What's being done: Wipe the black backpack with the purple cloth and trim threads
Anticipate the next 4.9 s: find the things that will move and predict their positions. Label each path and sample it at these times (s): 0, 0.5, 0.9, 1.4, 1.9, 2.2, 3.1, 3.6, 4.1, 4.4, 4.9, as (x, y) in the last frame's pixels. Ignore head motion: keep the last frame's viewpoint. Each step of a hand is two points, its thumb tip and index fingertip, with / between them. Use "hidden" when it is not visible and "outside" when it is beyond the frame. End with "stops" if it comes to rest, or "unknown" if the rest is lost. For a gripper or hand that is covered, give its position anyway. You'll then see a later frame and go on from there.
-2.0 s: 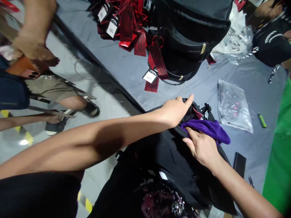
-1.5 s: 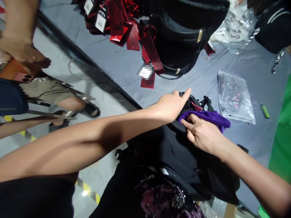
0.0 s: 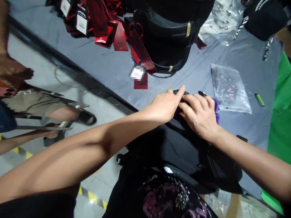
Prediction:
purple cloth: (215, 110) (210, 115) (212, 116) (210, 114) (212, 117) (211, 116) (212, 117) (210, 114) (209, 114) (208, 115) (211, 116)
right hand: (184, 112)/(179, 105) (177, 111)/(182, 87) (178, 111)/(184, 87) (177, 109)/(184, 86) (177, 110)/(186, 86) (178, 110)/(185, 86) (178, 112)/(184, 86) (176, 110)/(184, 85) (178, 109)/(184, 84) (177, 110)/(183, 85) (177, 110)/(182, 85)

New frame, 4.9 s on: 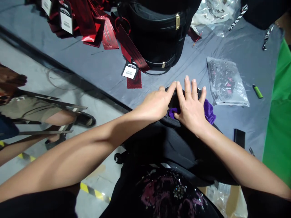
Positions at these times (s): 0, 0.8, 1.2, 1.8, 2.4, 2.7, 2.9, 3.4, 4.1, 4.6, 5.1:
black backpack with striped straps: (173, 141) (175, 142) (181, 143) (184, 138) (184, 140) (185, 137) (185, 135) (185, 134) (207, 182) (187, 189) (172, 148)
purple cloth: (207, 112) (182, 112) (205, 76) (200, 83) stops
small black and magenta tag: hidden hidden hidden hidden hidden hidden hidden hidden (252, 108) (201, 157) hidden
left hand: (167, 106)/(175, 84) (168, 106)/(176, 83) (167, 107)/(173, 83) (166, 105)/(171, 84) (167, 106)/(172, 83) (167, 105)/(172, 83) (167, 105)/(171, 83) (166, 105)/(171, 84) (211, 118)/(208, 94) (198, 160)/(194, 161) (158, 122)/(149, 108)
right hand: (172, 107)/(175, 81) (195, 109)/(190, 92) (233, 91)/(235, 79) (220, 98)/(228, 91) (218, 99)/(221, 96) (219, 96)/(220, 89) (214, 94)/(221, 84) (216, 91)/(216, 89) (264, 109)/(253, 107) (210, 161)/(204, 163) (182, 120)/(178, 123)

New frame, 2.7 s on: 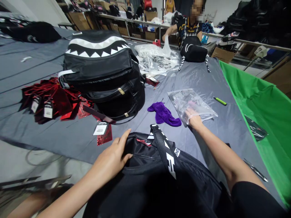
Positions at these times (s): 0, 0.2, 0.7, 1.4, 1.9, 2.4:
black backpack with striped straps: (155, 180) (155, 177) (153, 176) outside outside (131, 207)
small black and magenta tag: hidden hidden hidden (196, 127) (128, 217) hidden
left hand: (129, 151)/(129, 129) (129, 151)/(129, 129) (128, 151)/(129, 130) (130, 165)/(130, 142) outside (117, 176)/(107, 163)
right hand: (187, 117)/(185, 111) (183, 117)/(185, 107) (183, 114)/(184, 112) (201, 126)/(198, 125) outside (138, 165)/(137, 168)

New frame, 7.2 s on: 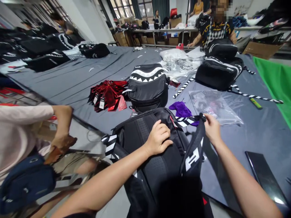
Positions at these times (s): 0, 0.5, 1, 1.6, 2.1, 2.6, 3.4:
black backpack with striped straps: (157, 154) (149, 150) (147, 153) (147, 150) (148, 150) (149, 150) (147, 143)
purple cloth: (181, 110) (215, 119) (179, 140) (201, 148) (179, 134) (177, 143) (181, 136)
right hand: (204, 119)/(202, 115) (235, 113)/(233, 114) (179, 149)/(173, 144) (224, 136)/(224, 135) (179, 149)/(173, 143) (179, 151)/(174, 142) (179, 154)/(176, 143)

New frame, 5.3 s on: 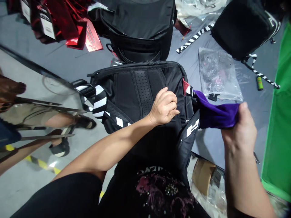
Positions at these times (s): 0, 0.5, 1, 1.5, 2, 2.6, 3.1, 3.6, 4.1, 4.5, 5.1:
black backpack with striped straps: (145, 108) (143, 106) (144, 103) (141, 99) (142, 98) (142, 99) (140, 98) (141, 97) (142, 100) (147, 109) (129, 191)
purple cloth: (217, 114) (188, 107) (186, 110) (180, 107) (182, 109) (183, 111) (178, 106) (184, 113) (184, 113) (197, 110) (226, 103)
left hand: (179, 113)/(174, 111) (177, 114)/(174, 111) (178, 115)/(175, 111) (176, 115)/(174, 110) (178, 115)/(174, 110) (180, 114)/(174, 109) (178, 114)/(174, 108) (178, 115)/(173, 108) (178, 116)/(174, 109) (182, 120)/(173, 109) (149, 203)/(128, 169)
right hand: (242, 104)/(228, 99) (185, 113)/(186, 98) (177, 107)/(192, 84) (174, 104)/(183, 76) (176, 107)/(190, 82) (180, 109)/(192, 87) (175, 99)/(183, 76) (175, 106)/(188, 80) (180, 110)/(193, 86) unknown

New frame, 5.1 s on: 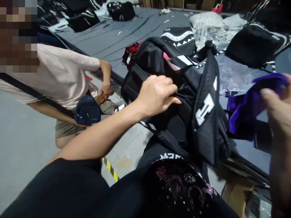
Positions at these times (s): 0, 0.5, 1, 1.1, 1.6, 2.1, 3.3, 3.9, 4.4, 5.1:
black backpack with striped straps: (173, 100) (190, 121) (183, 114) (183, 114) (184, 116) (185, 117) (191, 116) (188, 115) (185, 114) (184, 113)
purple cloth: (250, 106) (232, 111) (232, 111) (232, 111) (232, 111) (232, 111) (246, 112) (213, 103) stops
left hand: (181, 99)/(172, 95) (193, 104)/(185, 101) (184, 95)/(193, 74) (185, 95)/(194, 75) (184, 97)/(191, 75) (182, 95)/(187, 75) (188, 97)/(190, 76) (185, 93)/(190, 77) stops
right hand: (266, 89)/(282, 76) (204, 108)/(197, 100) (190, 103)/(187, 100) (189, 106)/(185, 105) (185, 99)/(191, 79) (187, 98)/(190, 80) (258, 86)/(249, 94) (189, 103)/(188, 103) (185, 104)/(188, 103) (185, 104)/(187, 101)

